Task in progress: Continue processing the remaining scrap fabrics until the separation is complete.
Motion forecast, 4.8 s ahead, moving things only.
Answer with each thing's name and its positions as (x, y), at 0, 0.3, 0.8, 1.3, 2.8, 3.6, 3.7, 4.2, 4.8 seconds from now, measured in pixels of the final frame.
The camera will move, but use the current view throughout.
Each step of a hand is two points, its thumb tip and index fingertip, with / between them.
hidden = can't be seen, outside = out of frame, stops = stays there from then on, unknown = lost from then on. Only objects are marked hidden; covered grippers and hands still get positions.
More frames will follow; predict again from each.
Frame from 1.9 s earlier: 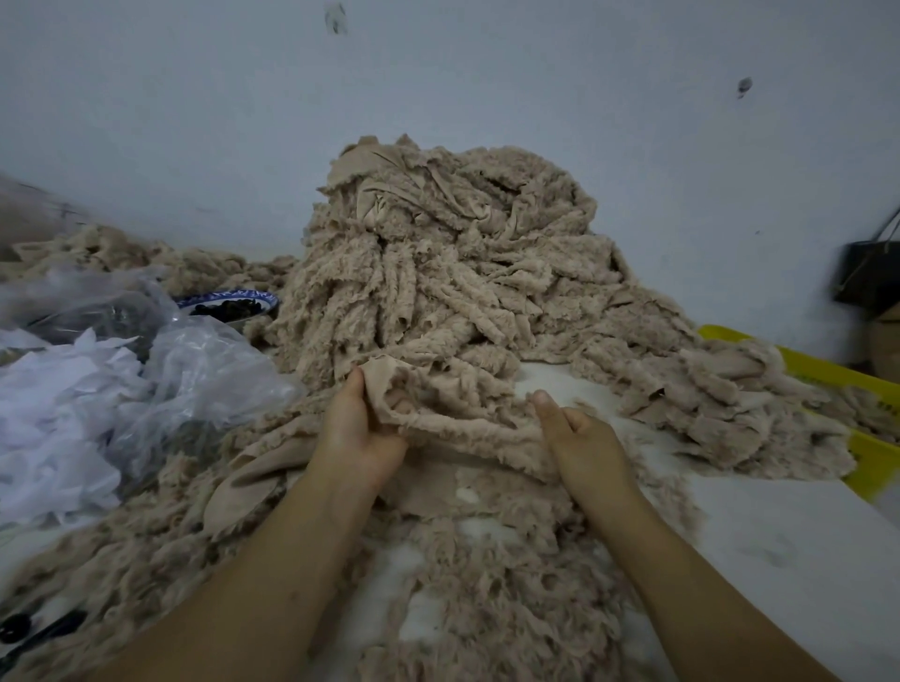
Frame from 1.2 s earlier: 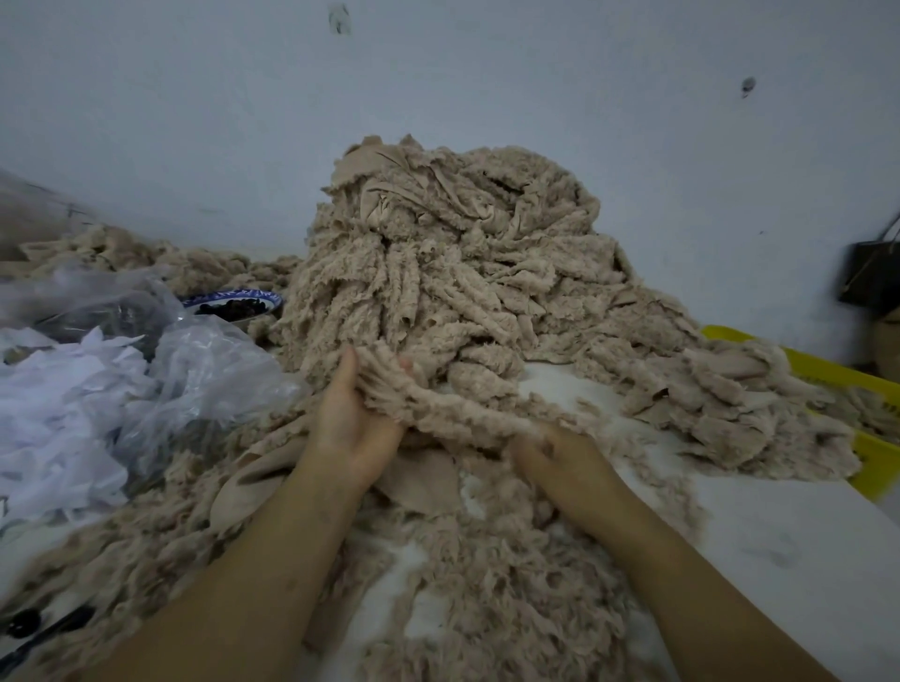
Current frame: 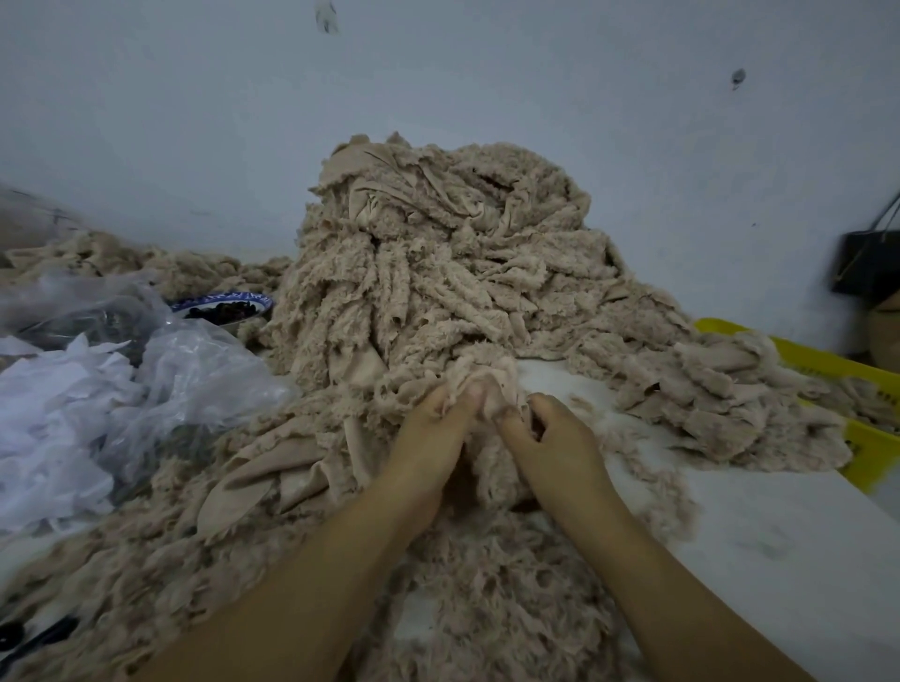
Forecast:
beige plush fabric piece: (485, 408) (485, 425) (469, 422) (413, 419) (461, 417) (486, 399) (486, 407) (453, 413) (487, 427)
left hand: (485, 382)/(493, 383) (435, 355)/(462, 368) (408, 349)/(436, 378) (382, 376)/(385, 379) (453, 359)/(486, 366) (499, 395)/(503, 418) (518, 403)/(508, 447) (406, 350)/(411, 347) (474, 412)/(502, 357)
right hand: (502, 410)/(525, 436) (536, 413)/(534, 443) (539, 409)/(546, 432) (574, 401)/(545, 415) (460, 439)/(461, 422) (528, 372)/(480, 422) (512, 382)/(485, 419) (505, 427)/(542, 452) (489, 403)/(488, 415)

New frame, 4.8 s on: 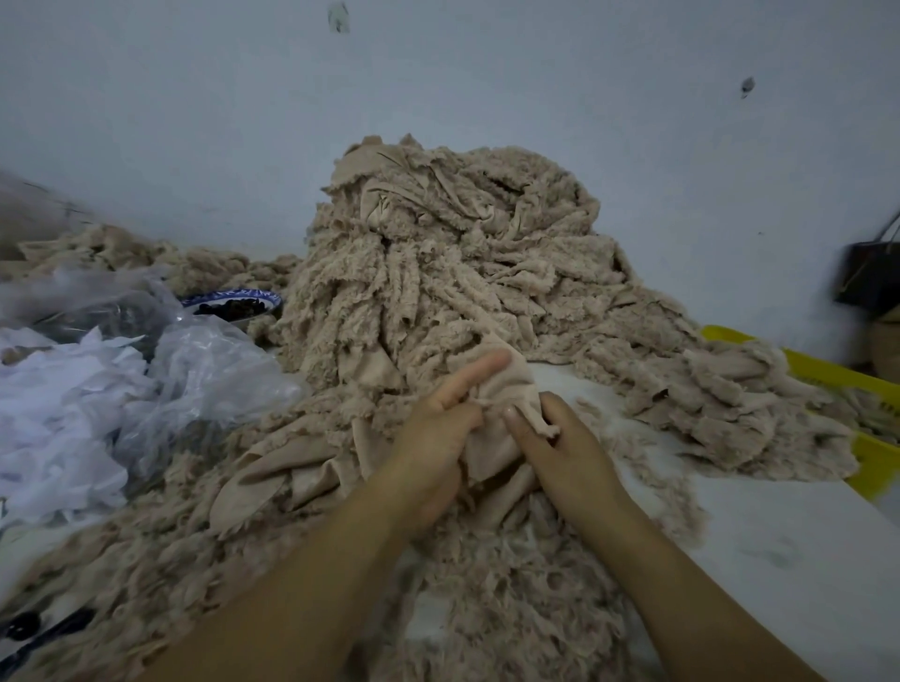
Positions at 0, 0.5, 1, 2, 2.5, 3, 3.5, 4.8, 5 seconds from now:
beige plush fabric piece: (499, 429) (515, 428) (453, 443) (525, 419) (583, 382) (698, 427) stops
beige plush fabric piece: hidden hidden hidden hidden hidden (457, 413) (443, 412) (495, 437) (496, 432)
left hand: (486, 413)/(515, 360) (487, 369)/(518, 424) (391, 379)/(415, 375) (473, 375)/(492, 381) (423, 349)/(455, 370) (447, 401)/(456, 413) (403, 369)/(419, 380) (437, 376)/(438, 386) (427, 382)/(427, 392)
right hand: (502, 405)/(500, 416) (526, 394)/(539, 424) (455, 455)/(490, 473) (566, 373)/(567, 385) (576, 368)/(557, 399) (494, 441)/(490, 432) (530, 418)/(520, 426) (538, 400)/(569, 418) (558, 393)/(580, 411)

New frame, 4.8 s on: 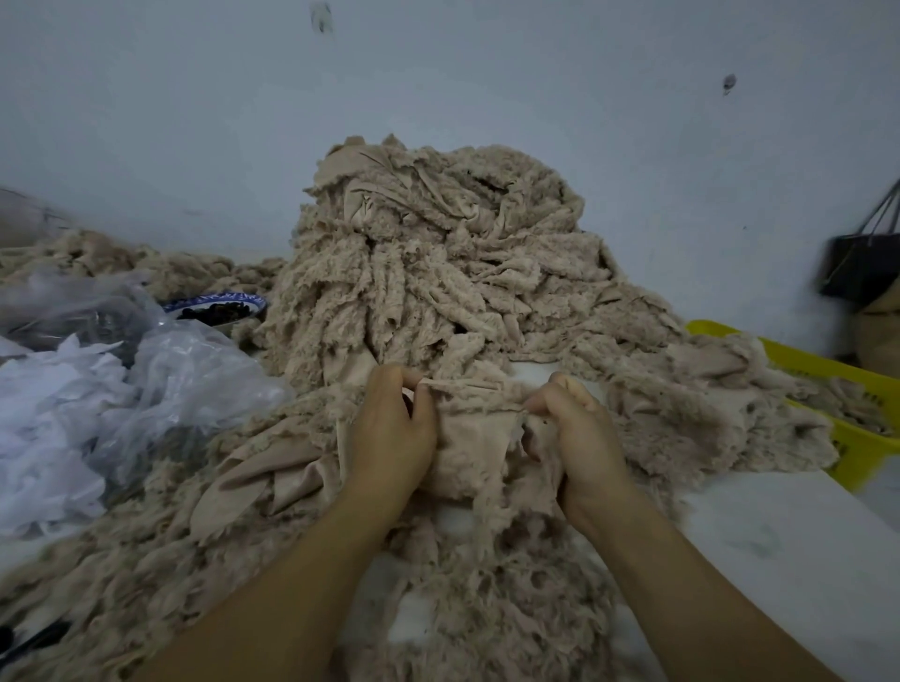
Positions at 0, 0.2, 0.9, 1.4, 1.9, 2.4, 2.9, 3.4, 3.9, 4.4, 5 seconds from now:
beige plush fabric piece: (478, 436) (480, 431) (482, 415) (489, 410) (504, 430) (482, 418) (452, 422) (475, 443) (455, 454) (510, 422) (470, 403)
left hand: (421, 377)/(421, 387) (411, 383)/(411, 392) (318, 393)/(314, 379) (456, 371)/(481, 359) (499, 399)/(530, 422) (475, 386)/(490, 398) (414, 367)/(448, 368) (451, 358)/(499, 398) (360, 384)/(367, 383) (519, 406)/(508, 433) (431, 364)/(451, 374)
right hand: (520, 398)/(550, 415) (541, 391)/(562, 408) (611, 384)/(611, 406) (507, 398)/(517, 440) (519, 387)/(499, 401) (495, 418)/(488, 413) (494, 433)/(498, 448) (478, 408)/(492, 426) (471, 400)/(491, 448) (551, 367)/(521, 364) (461, 424)/(464, 420)

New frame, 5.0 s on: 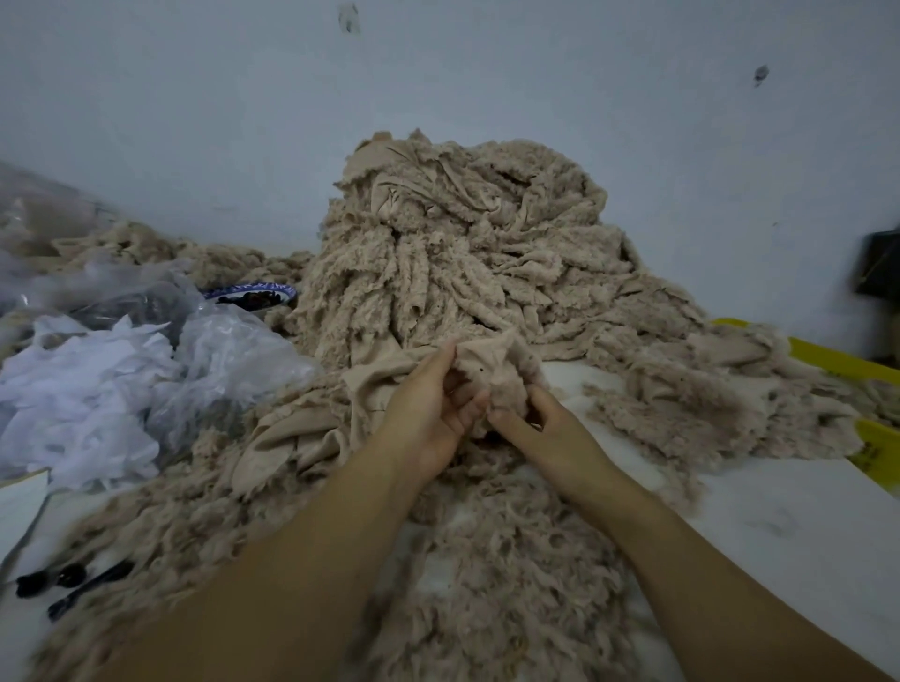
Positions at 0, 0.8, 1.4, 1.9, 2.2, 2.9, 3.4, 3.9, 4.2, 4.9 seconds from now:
beige plush fabric piece: (492, 382) (486, 401) (501, 410) (490, 414) (489, 420) (477, 389) (459, 406) (467, 394) (498, 400) (433, 408)
left hand: (455, 345)/(474, 355) (453, 362)/(475, 377) (495, 384)/(492, 382) (473, 372)/(497, 378) (453, 367)/(487, 369) (470, 367)/(473, 359) (427, 363)/(456, 367) (445, 359)/(464, 362) (492, 368)/(495, 384) (390, 374)/(403, 383)
right hand: (484, 401)/(487, 398) (499, 407)/(492, 402) (529, 377)/(516, 394) (520, 364)/(531, 414) (540, 348)/(558, 406) (475, 401)/(490, 414) (516, 369)/(527, 423) (511, 381)/(501, 383) (492, 404)/(482, 428) (517, 392)/(494, 417)

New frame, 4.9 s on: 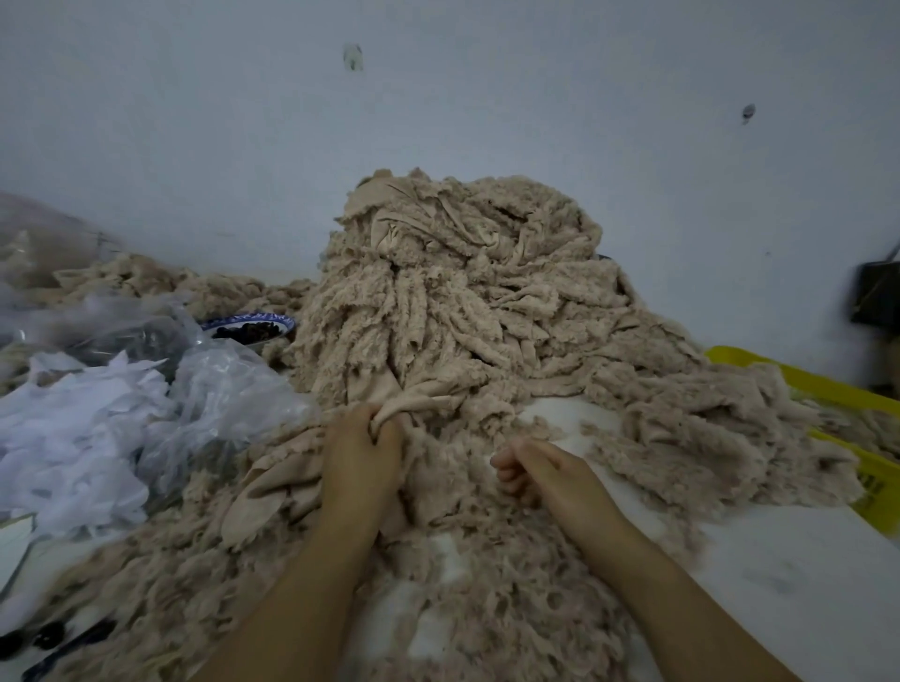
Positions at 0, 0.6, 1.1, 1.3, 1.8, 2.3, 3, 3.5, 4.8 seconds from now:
beige plush fabric piece: (429, 450) (515, 445) (491, 463) (460, 442) (469, 451) (522, 458) (502, 457) (499, 477) (485, 468)
left hand: (386, 415)/(399, 424) (522, 433)/(520, 479) (465, 421)/(468, 449) (400, 404)/(419, 418) (338, 415)/(348, 402) (512, 421)/(508, 423) (403, 388)/(400, 420) (492, 422)/(512, 432) (450, 405)/(467, 415)
right hand: (514, 435)/(491, 461) (520, 420)/(503, 443) (479, 450)/(482, 480) (505, 428)/(523, 482) (595, 401)/(576, 399) (559, 400)/(534, 398) (613, 395)/(582, 406) (516, 413)/(483, 411) (515, 417)/(542, 468)

